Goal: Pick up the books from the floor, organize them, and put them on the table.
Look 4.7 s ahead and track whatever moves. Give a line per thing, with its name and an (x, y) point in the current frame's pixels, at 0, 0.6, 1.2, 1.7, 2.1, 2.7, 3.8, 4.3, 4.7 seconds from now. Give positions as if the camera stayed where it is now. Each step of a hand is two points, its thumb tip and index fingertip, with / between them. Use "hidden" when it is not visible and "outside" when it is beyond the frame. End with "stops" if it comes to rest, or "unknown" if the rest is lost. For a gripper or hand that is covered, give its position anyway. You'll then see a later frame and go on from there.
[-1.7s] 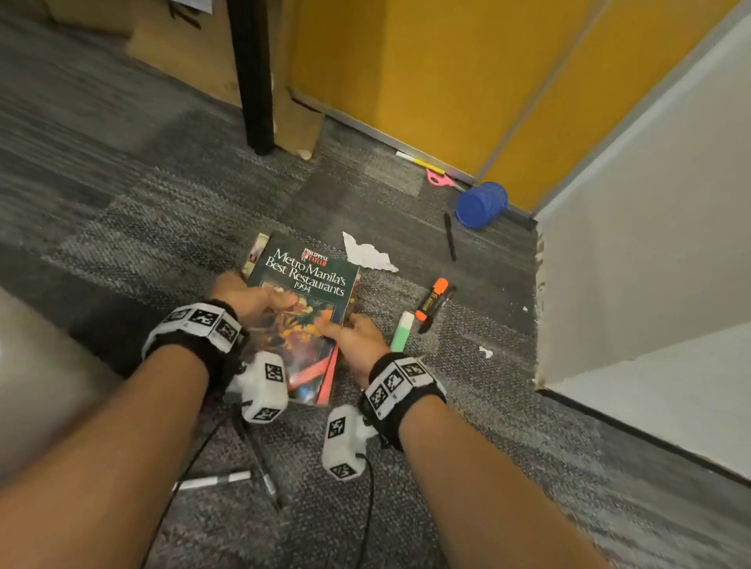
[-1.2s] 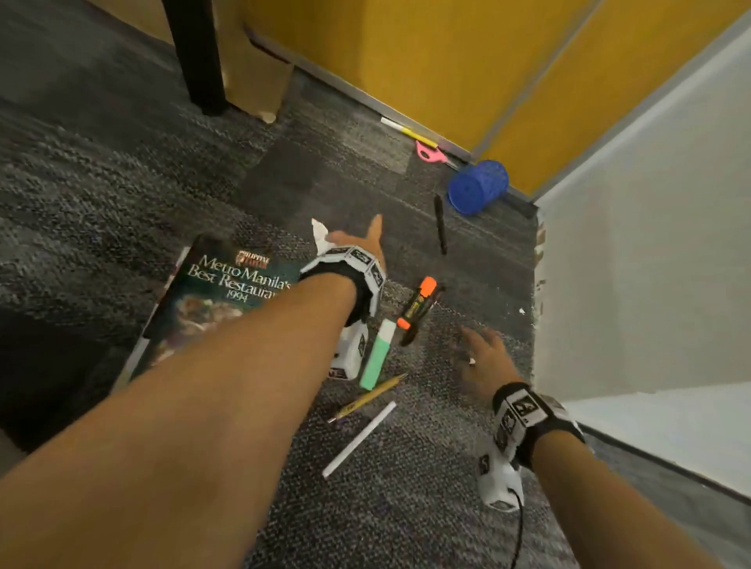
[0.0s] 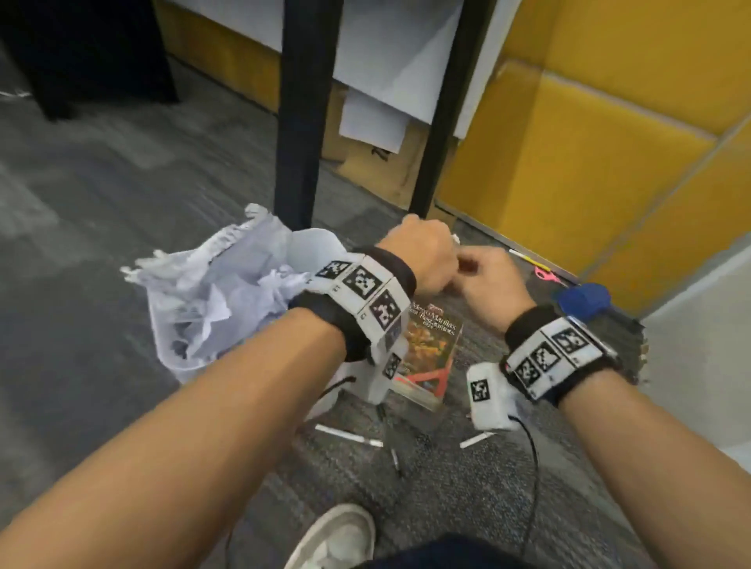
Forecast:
stack of books: (425, 350) (425, 350) (422, 345) (415, 357) (454, 406) (722, 273) outside outside outside
left hand: (448, 244)/(436, 252) (375, 226)/(367, 214) (443, 354)/(397, 329) (439, 329)/(388, 348) (497, 360)/(421, 363) unknown
right hand: (441, 279)/(435, 277) (395, 248)/(386, 256) (451, 355)/(452, 378) (428, 347)/(423, 373) (469, 399)/(458, 447) unknown

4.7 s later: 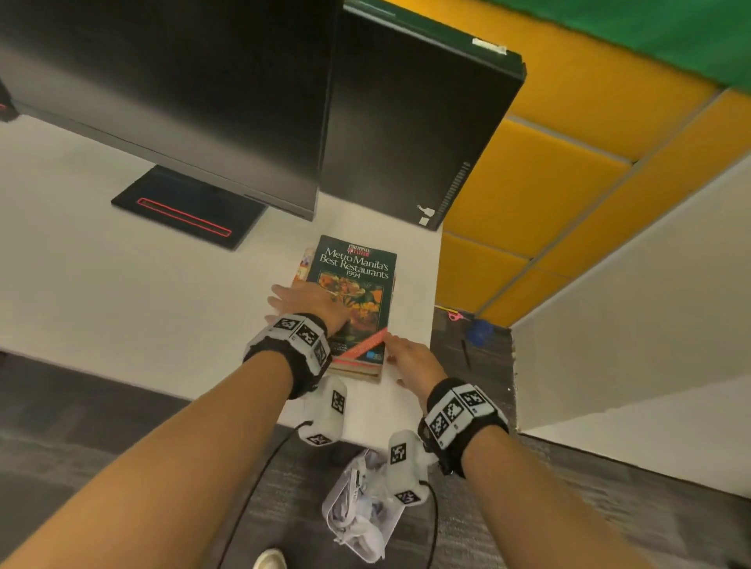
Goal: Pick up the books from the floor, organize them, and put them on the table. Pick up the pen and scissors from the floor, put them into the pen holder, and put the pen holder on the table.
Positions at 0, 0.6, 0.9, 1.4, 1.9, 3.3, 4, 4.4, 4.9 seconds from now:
stack of books: (350, 303) (303, 287) (303, 287) hidden hidden hidden hidden hidden hidden
white marker with grey band: (414, 495) (414, 495) (414, 495) (414, 495) (414, 495) hidden (421, 510) (430, 501) (446, 493)
thin black and clear pen: (435, 477) (435, 477) (435, 477) (435, 477) (435, 477) (435, 477) (428, 497) (424, 509) (432, 490)
left hand: (340, 308)/(300, 289) (561, 436)/(567, 434) (576, 489)/(577, 489) (451, 491)/(439, 478) (419, 489)/(408, 464) (403, 494)/(404, 486) (408, 486)/(411, 487) (416, 484)/(412, 486) (418, 489)/(412, 491)
right hand: (386, 333)/(378, 346) (575, 469)/(566, 478) (624, 500)/(621, 514) (534, 525)/(537, 522) (527, 515)/(525, 515) (407, 473)/(400, 470) (416, 518)/(420, 503) (434, 502)/(435, 502) (447, 506)/(448, 505)

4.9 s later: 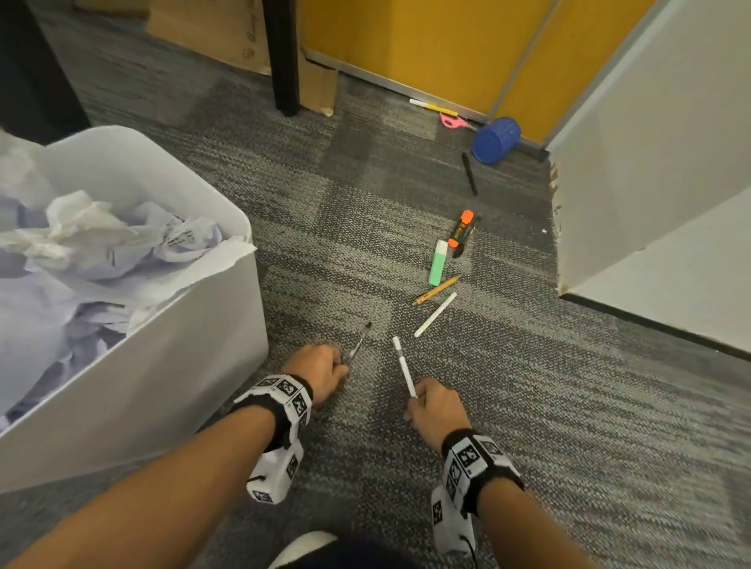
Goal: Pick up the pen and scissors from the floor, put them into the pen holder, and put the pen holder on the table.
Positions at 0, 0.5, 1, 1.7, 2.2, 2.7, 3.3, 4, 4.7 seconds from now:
green highlighter: (438, 262) (438, 262) (438, 262) (438, 262) (439, 259) (441, 255) (445, 208) (457, 199) (513, 169)
orange and black highlighter: (460, 229) (460, 229) (460, 229) (460, 229) (460, 229) (460, 229) (460, 229) (463, 204) (518, 172)
dark ballpoint pen: (465, 238) (465, 238) (465, 238) (465, 238) (465, 238) (465, 238) (458, 258) (521, 221) hidden
yellow pencil: (435, 290) (435, 290) (438, 288) (426, 289) (501, 227) hidden hidden hidden hidden
slim white pen: (435, 314) (435, 314) (435, 314) (478, 298) (515, 230) (493, 233) (471, 240) (509, 218) (531, 175)
white marker with grey band: (404, 366) (436, 333) (463, 306) (483, 298) (522, 227) (499, 230) (475, 238) (519, 216) (517, 208)
thin black and clear pen: (358, 343) (428, 329) (451, 306) (471, 296) hidden hidden hidden (490, 237) hidden
left hand: (348, 367)/(336, 371) (428, 344)/(421, 345) (428, 299)/(414, 288) (432, 298)/(410, 308) (514, 200)/(489, 211) (438, 252)/(426, 236) (452, 212)/(437, 210) (468, 208)/(455, 208) (506, 165)/(499, 186)
right hand: (409, 401)/(413, 400) (423, 350)/(418, 340) (440, 308)/(450, 327) (474, 299)/(476, 313) (494, 227)/(509, 250) (486, 236)/(488, 243) (457, 243)/(467, 254) (498, 224)/(503, 224) (508, 155)/(491, 183)

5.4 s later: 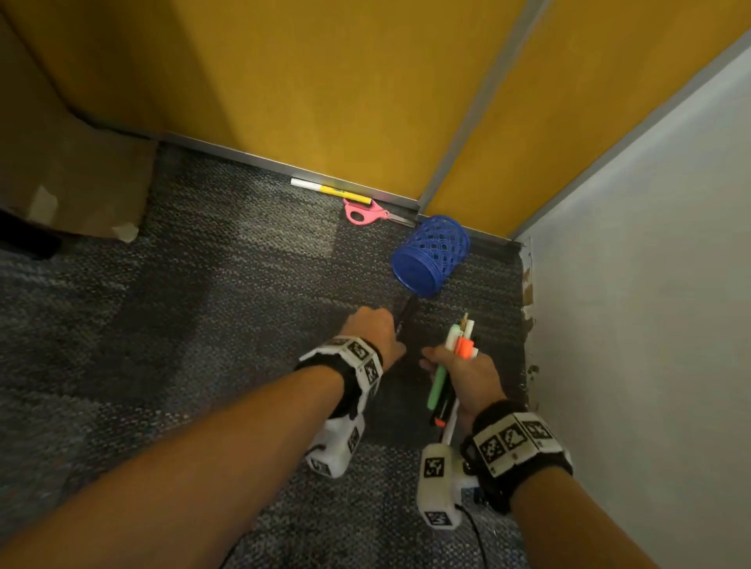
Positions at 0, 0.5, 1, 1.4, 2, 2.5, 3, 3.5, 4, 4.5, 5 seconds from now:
blue mesh pen holder: (429, 255) (449, 239) (418, 325) (396, 398) (316, 324) (288, 308) (289, 306) (282, 304) (290, 309) (281, 304) (379, 382)
pink scissors: (371, 212) (371, 212) (371, 212) (371, 212) (371, 212) (371, 212) (371, 212) (371, 212) (367, 216) (369, 285) (542, 390)
yellow and white marker: (331, 191) (331, 191) (331, 191) (331, 191) (331, 191) (316, 186) (317, 211) (299, 286) (309, 295) (302, 286) (426, 333)
green highlighter: (444, 367) (478, 379) (518, 367) (439, 369) (322, 312) (265, 318) (266, 315) (261, 308) (265, 316) (257, 306) (360, 343)
orange and black highlighter: (454, 378) (487, 394) (528, 380) (451, 389) (335, 324) (268, 287) (266, 283) (260, 280) (263, 285) (259, 279) (385, 347)
black pen: (405, 317) (478, 358) (526, 341) (454, 332) (327, 292) (295, 318) (299, 313) (293, 310) (296, 321) (288, 310) (426, 367)
yellow pencil: (464, 323) (515, 344) (572, 331) (498, 330) (358, 299) (246, 298) (246, 297) (243, 294) (248, 301) (242, 292) (372, 308)
white marker with grey band: (453, 417) (477, 432) (506, 415) (430, 431) (349, 336) (288, 282) (285, 281) (283, 278) (287, 277) (283, 272) (412, 334)
left hand: (403, 345)/(382, 332) (459, 259)/(456, 217) (411, 374)/(404, 306) (399, 465)/(397, 374) (313, 380)/(304, 298) (271, 341)/(256, 273) (271, 341)/(253, 270) (273, 342)/(255, 270) (274, 344)/(253, 278) (276, 342)/(258, 277) (383, 484)/(379, 374)
right hand: (424, 351)/(428, 351) (467, 359)/(467, 356) (508, 336)/(513, 341) (418, 345)/(433, 354) (390, 315)/(419, 295) (340, 216)/(333, 193) (319, 227)/(326, 226) (275, 277)/(285, 265) (369, 257)/(372, 202) (354, 299)/(369, 282) (475, 396)/(467, 388)

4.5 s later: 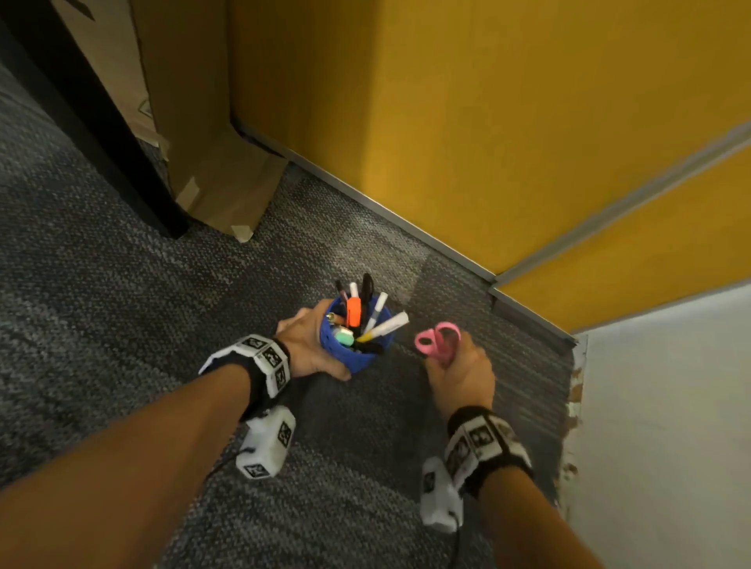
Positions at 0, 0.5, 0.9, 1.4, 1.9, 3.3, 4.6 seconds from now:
blue mesh pen holder: (353, 336) (463, 469) outside outside hidden hidden hidden
pink scissors: (439, 343) (644, 512) outside outside hidden hidden hidden
yellow and white marker: (383, 327) (523, 426) outside outside hidden hidden hidden
green highlighter: (343, 336) (463, 414) outside outside hidden hidden hidden
orange and black highlighter: (353, 312) (487, 422) outside outside hidden hidden hidden
black pen: (368, 347) (521, 457) outside outside hidden hidden hidden
yellow pencil: (334, 319) (485, 384) outside outside hidden hidden hidden
white marker with grey band: (375, 312) (515, 419) outside outside hidden hidden hidden
left hand: (357, 376)/(348, 309) (470, 560)/(463, 443) outside unknown
right hand: (429, 355)/(445, 341) (610, 512)/(592, 498) outside outside unknown

